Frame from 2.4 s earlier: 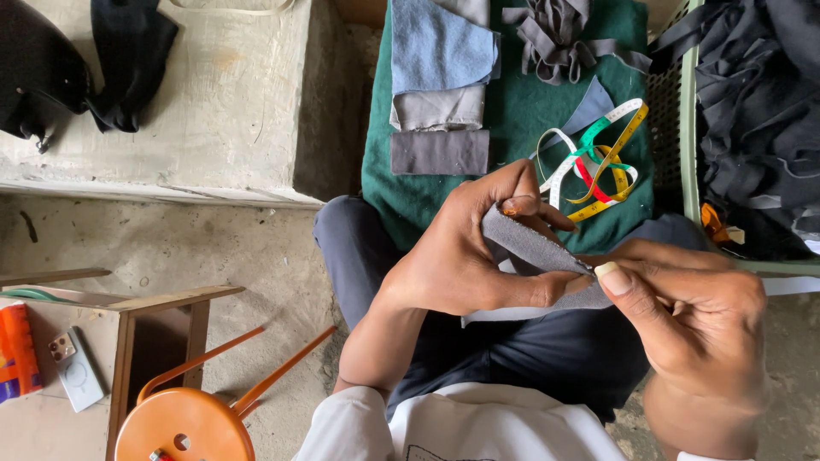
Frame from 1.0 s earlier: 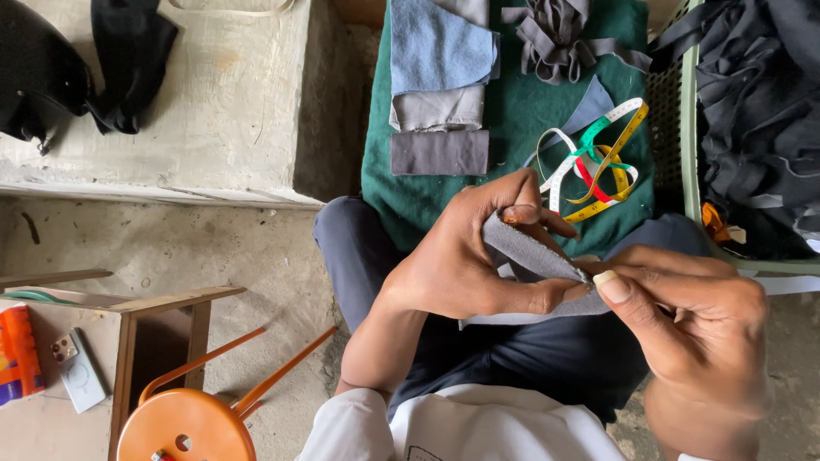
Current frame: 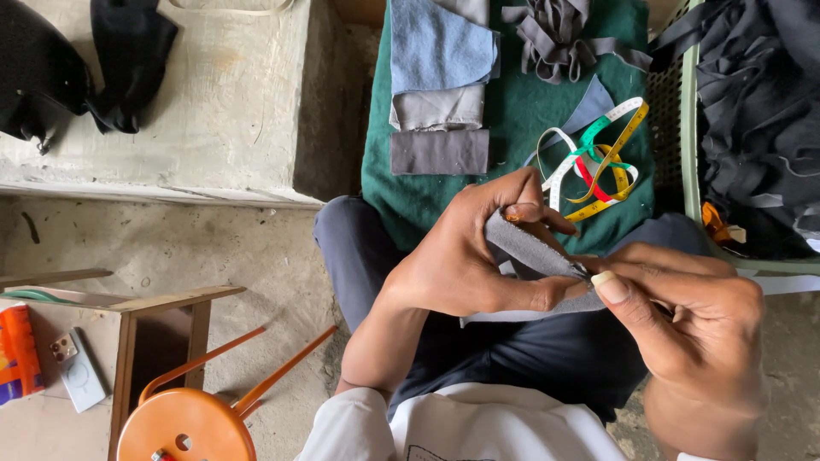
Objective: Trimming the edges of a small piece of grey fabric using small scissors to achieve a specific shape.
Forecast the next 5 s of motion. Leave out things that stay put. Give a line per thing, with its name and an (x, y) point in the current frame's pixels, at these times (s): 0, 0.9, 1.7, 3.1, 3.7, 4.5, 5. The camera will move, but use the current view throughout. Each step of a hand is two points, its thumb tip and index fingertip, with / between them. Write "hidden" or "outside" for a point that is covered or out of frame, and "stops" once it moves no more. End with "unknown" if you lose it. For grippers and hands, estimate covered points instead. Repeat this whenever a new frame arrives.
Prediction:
right hand: (602, 277)/(579, 268) (601, 274)/(581, 274) (605, 278)/(581, 272) (603, 277)/(598, 294) (602, 272)/(602, 295) (601, 268)/(609, 304) (601, 266)/(602, 298)

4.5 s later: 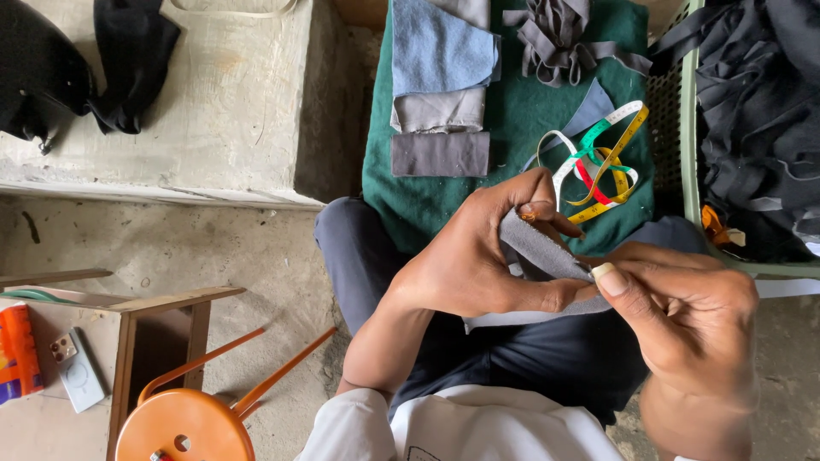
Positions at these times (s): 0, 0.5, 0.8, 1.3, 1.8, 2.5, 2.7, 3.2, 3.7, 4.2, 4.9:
small grey fabric piece: (545, 259) (545, 257) (545, 258) (539, 252) (558, 255) (560, 244) (559, 237) (560, 233) (557, 231) stops
small metal thread snips: (588, 269) (587, 268) (587, 269) (649, 292) (677, 283) (666, 291) (654, 276) (623, 265) (615, 255) (614, 258) (610, 260)
left hand: (590, 291)/(518, 228) (589, 286)/(516, 225) (592, 292)/(519, 224) (582, 271)/(517, 211) (548, 213)/(517, 182) (603, 270)/(603, 190) (604, 272)/(602, 191) (605, 274)/(611, 191) (601, 264)/(609, 185) (596, 262)/(596, 176) (593, 262)/(598, 176)
right hand: (601, 269)/(609, 306) (601, 268)/(602, 300) (601, 269)/(603, 298) (606, 281)/(620, 287) (637, 275)/(636, 291) (628, 288)/(628, 297) (695, 291)/(637, 296) (635, 270)/(638, 322) (632, 256)/(647, 323) (630, 262)/(648, 325) (626, 260)/(637, 325)

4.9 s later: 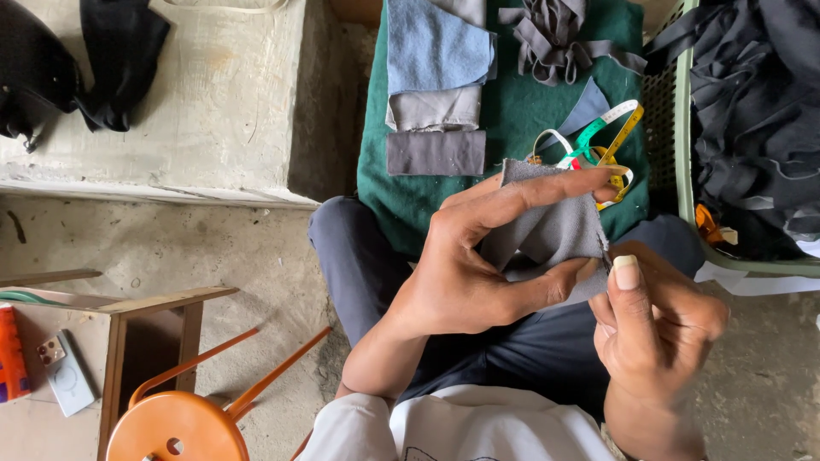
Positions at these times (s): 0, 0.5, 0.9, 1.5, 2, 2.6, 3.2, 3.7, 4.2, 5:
left hand: (591, 265)/(597, 179) (592, 265)/(601, 173) (594, 266)/(599, 175) (598, 266)/(598, 170) (602, 275)/(612, 193) (603, 263)/(616, 194) (605, 265)/(614, 195) (605, 272)/(616, 206) (606, 269)/(616, 195) (606, 271)/(618, 194)
right hand: (623, 263)/(635, 328) (617, 262)/(632, 327) (619, 263)/(637, 329) (615, 257)/(628, 325) (623, 256)/(622, 326) (624, 258)/(631, 323) (630, 260)/(632, 331) (629, 260)/(619, 330) (628, 262)/(618, 330) (628, 260)/(625, 329)

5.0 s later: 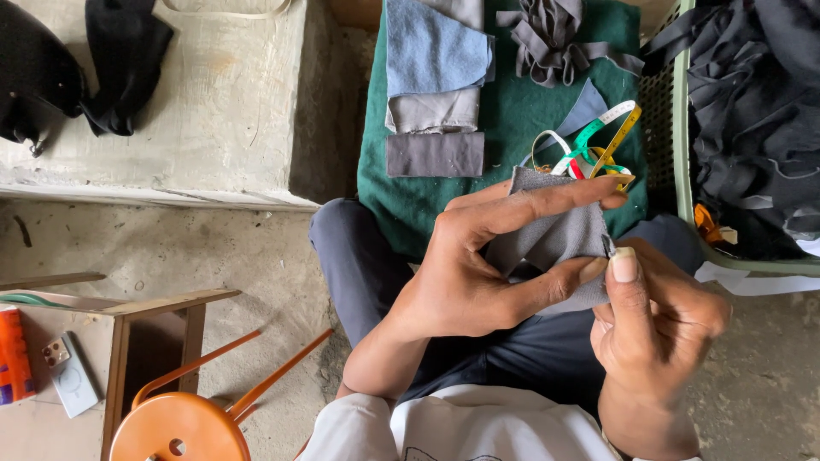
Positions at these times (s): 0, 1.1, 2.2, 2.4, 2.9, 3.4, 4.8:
left hand: (598, 266)/(608, 191) (600, 272)/(612, 202) (589, 249)/(607, 196) (592, 253)/(611, 200) (598, 261)/(616, 208) stops
right hand: (620, 256)/(619, 325) (622, 258)/(606, 314) (623, 260)/(632, 324) (622, 258)/(629, 325) (624, 257)/(619, 321) (627, 259)/(614, 325) (623, 257)/(622, 327)

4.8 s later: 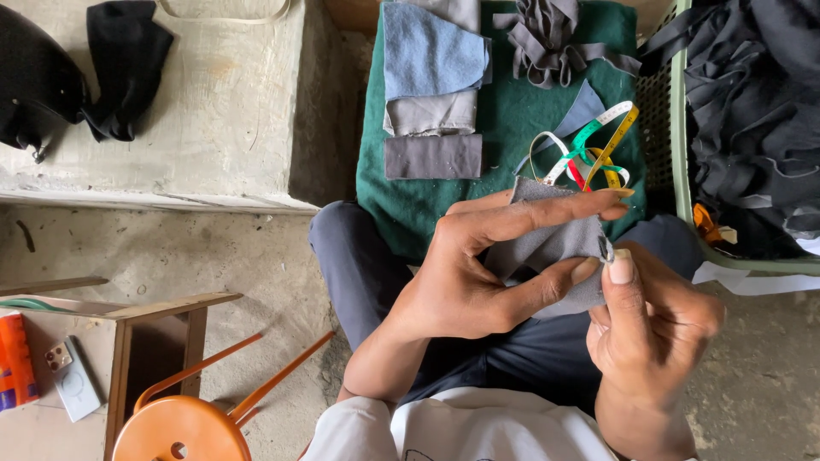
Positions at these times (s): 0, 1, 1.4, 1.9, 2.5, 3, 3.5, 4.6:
right hand: (617, 258)/(617, 328) (619, 258)/(624, 327) (618, 261)/(616, 322) (619, 256)/(621, 324) (619, 257)/(630, 328) (622, 255)/(634, 329) (617, 257)/(621, 326) (619, 254)/(623, 322)

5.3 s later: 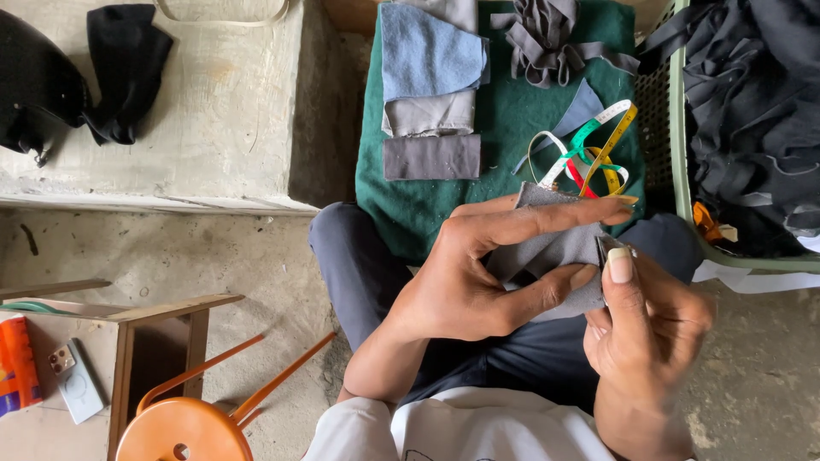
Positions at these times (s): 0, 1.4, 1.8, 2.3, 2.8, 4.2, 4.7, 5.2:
small metal thread snips: (606, 250) (608, 249) (608, 246) (612, 248) (634, 288) (599, 258) stops
left hand: (592, 269)/(612, 209) (594, 274)/(616, 212) (597, 276)/(618, 211) (598, 273)/(620, 206) (557, 243)/(577, 199) (575, 286)/(610, 229) (576, 283)/(611, 233) (583, 285)/(612, 229)
right hand: (618, 254)/(607, 312) (618, 257)/(620, 320) (617, 255)/(627, 321) (619, 256)/(613, 316) (587, 274)/(584, 285) (603, 267)/(616, 324) stops

